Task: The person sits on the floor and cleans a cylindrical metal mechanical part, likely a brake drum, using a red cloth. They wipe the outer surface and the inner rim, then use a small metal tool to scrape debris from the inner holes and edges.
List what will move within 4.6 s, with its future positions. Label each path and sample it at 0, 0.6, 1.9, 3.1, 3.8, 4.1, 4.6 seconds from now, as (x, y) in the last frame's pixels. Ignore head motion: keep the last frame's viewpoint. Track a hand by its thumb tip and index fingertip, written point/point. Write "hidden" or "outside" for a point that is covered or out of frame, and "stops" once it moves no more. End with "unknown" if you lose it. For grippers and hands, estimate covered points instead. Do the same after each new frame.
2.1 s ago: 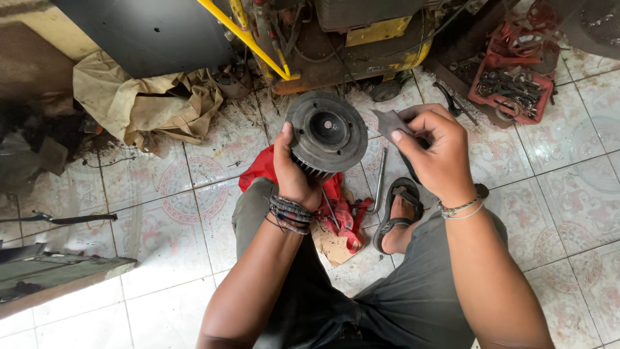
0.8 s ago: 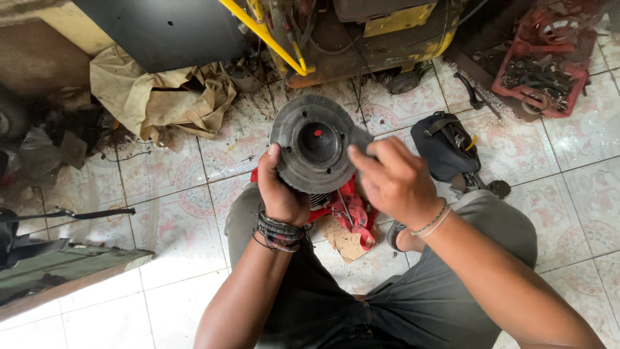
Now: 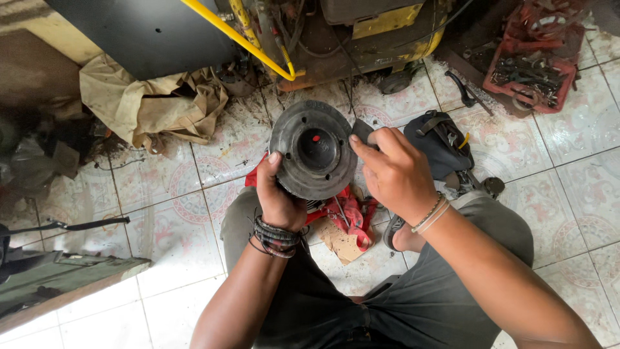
small dark gray piece of sandpaper: (362, 134) (367, 138) hidden (354, 165) (353, 157) (355, 155) (354, 146)
right hand: (372, 158)/(355, 147) (371, 160)/(358, 156) (348, 205)/(336, 177) (360, 200)/(343, 173) (368, 185)/(337, 167) (368, 181)/(339, 162) (365, 175)/(343, 156)

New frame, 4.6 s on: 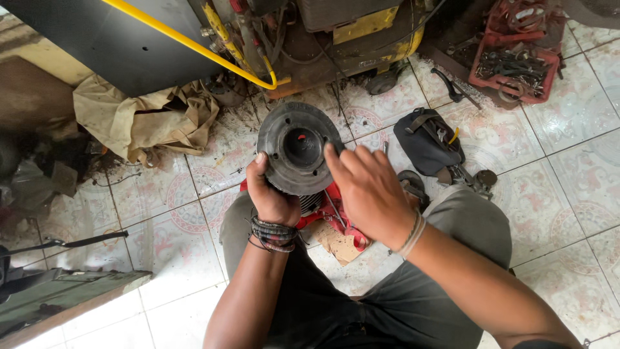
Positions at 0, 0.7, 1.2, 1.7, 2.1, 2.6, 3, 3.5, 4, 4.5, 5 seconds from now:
round gray finned metal cylinder head: (298, 147) (287, 147) (286, 145) (284, 145) (281, 146) (286, 146) (295, 142) (293, 143) (290, 145) (298, 142) (292, 140)
small dark gray piece of sandpaper: (335, 148) (327, 172) (334, 138) (328, 161) (329, 159) (330, 157) (330, 155) (330, 156) (334, 152) (316, 168) (324, 158)
left hand: (261, 159)/(281, 144) (253, 164)/(267, 144) (253, 165)/(266, 146) (249, 164)/(263, 142) (247, 162)/(262, 143) (250, 164)/(266, 144) (264, 159)/(277, 143) (260, 155)/(275, 138) (254, 156)/(271, 143) (262, 156)/(279, 145) (265, 153)/(281, 143)
right hand: (348, 176)/(325, 158) (340, 203)/(316, 183) (345, 166)/(329, 145) (340, 192)/(320, 171) (343, 169)/(327, 144) (338, 203)/(317, 177) (342, 187)/(324, 164) (338, 187)/(319, 164) (346, 178)/(327, 161) (327, 195)/(303, 175) (335, 179)/(316, 167)

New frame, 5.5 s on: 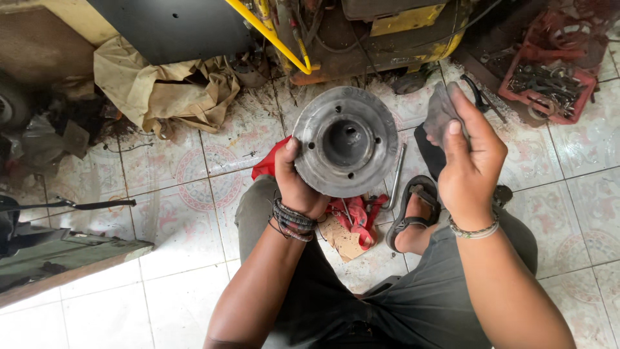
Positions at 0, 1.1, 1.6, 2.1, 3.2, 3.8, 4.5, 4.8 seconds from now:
round gray finned metal cylinder head: (345, 142) (330, 137) (317, 132) (319, 143) (380, 159) (375, 134) (328, 132) (313, 132)
small dark gray piece of sandpaper: (441, 114) (328, 175) (364, 139) (334, 193) (420, 93) (431, 97) (362, 143) (352, 142)
left hand: (292, 145)/(319, 129) (282, 150)/(309, 131) (269, 146)/(293, 129) (267, 151)/(295, 131) (332, 126)/(372, 134) (326, 135)/(355, 128) (286, 139)/(307, 125) (269, 138)/(292, 123)
right hand: (460, 130)/(455, 97) (340, 193)/(325, 185) (371, 175)/(357, 153) (348, 217)/(330, 206) (441, 118)/(437, 94) (445, 127)/(452, 105) (375, 166)/(357, 143) (367, 167)/(346, 150)

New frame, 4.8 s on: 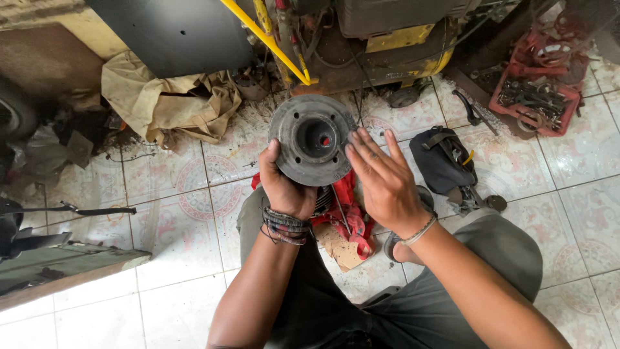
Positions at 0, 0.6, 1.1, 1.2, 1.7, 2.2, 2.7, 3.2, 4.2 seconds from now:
round gray finned metal cylinder head: (313, 140) (318, 140) (315, 143) (318, 144) (327, 142) stops
small dark gray piece of sandpaper: (350, 148) hidden hidden hidden (365, 142) hidden hidden hidden hidden
left hand: (271, 145)/(293, 131) (281, 148)/(299, 135) (275, 147)/(295, 134) (277, 148)/(298, 135) (289, 148)/(307, 138) (297, 152)/(307, 138) (304, 153)/(310, 139) (296, 149)/(307, 135) (298, 147)/(311, 133)
right hand: (364, 172)/(344, 155) (356, 188)/(336, 179) (362, 184)/(342, 170) (352, 203)/(329, 196) (381, 165)/(366, 136) (365, 196)/(351, 167) (365, 178)/(352, 148) (368, 193)/(351, 161) (373, 190)/(353, 156)

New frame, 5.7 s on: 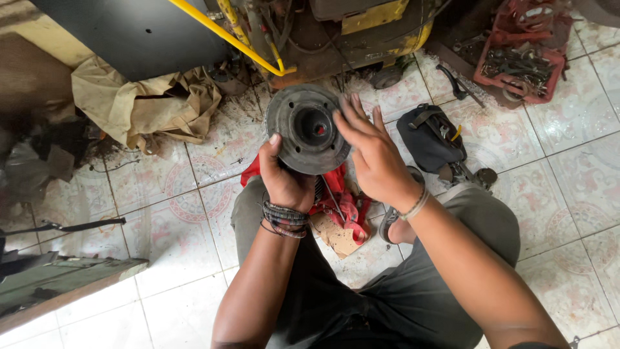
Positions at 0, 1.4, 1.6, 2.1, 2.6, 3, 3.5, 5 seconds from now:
round gray finned metal cylinder head: (308, 129) (312, 132) (303, 129) (293, 123) (283, 123) (284, 126) (289, 126) (317, 123)
small dark gray piece of sandpaper: (343, 109) (367, 101) (342, 124) hidden hidden hidden hidden hidden
left hand: (274, 137)/(291, 124) (270, 145)/(289, 124) (277, 146)/(291, 126) (280, 144)/(278, 126) (245, 137)/(260, 116) (245, 139)/(262, 118) (228, 147)/(266, 114) (277, 144)/(289, 138)
right hand: (360, 152)/(335, 119) (391, 129)/(362, 100) (359, 162)/(336, 136) (346, 159)/(327, 128) (336, 167)/(314, 148) (320, 181)/(299, 167) (322, 191)/(302, 175) (304, 179)/(282, 148)

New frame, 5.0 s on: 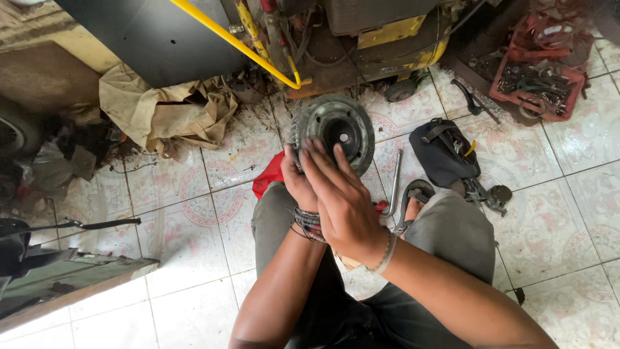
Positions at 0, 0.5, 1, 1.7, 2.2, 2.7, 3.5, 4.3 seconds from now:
round gray finned metal cylinder head: (334, 136) (323, 132) (299, 141) (304, 156) (349, 167) (373, 137) (328, 140) (320, 137)
small dark gray piece of sandpaper: hidden hidden hidden hidden (397, 114) (412, 100) (370, 130) (357, 154)
left hand: (295, 154)/(306, 149) (276, 153)/(296, 142) (248, 154)/(275, 132) (253, 153)/(284, 138) (303, 143)/(340, 137) (320, 145)/(352, 147) (285, 146)/(306, 133) (294, 151)/(304, 138)
right hand: (320, 190)/(301, 159) (322, 203)/(302, 174) (348, 189)/(321, 174) (363, 176)/(340, 165) (408, 139)/(407, 100) (419, 134)/(423, 97) (386, 155)/(364, 133) (366, 188)/(346, 159)

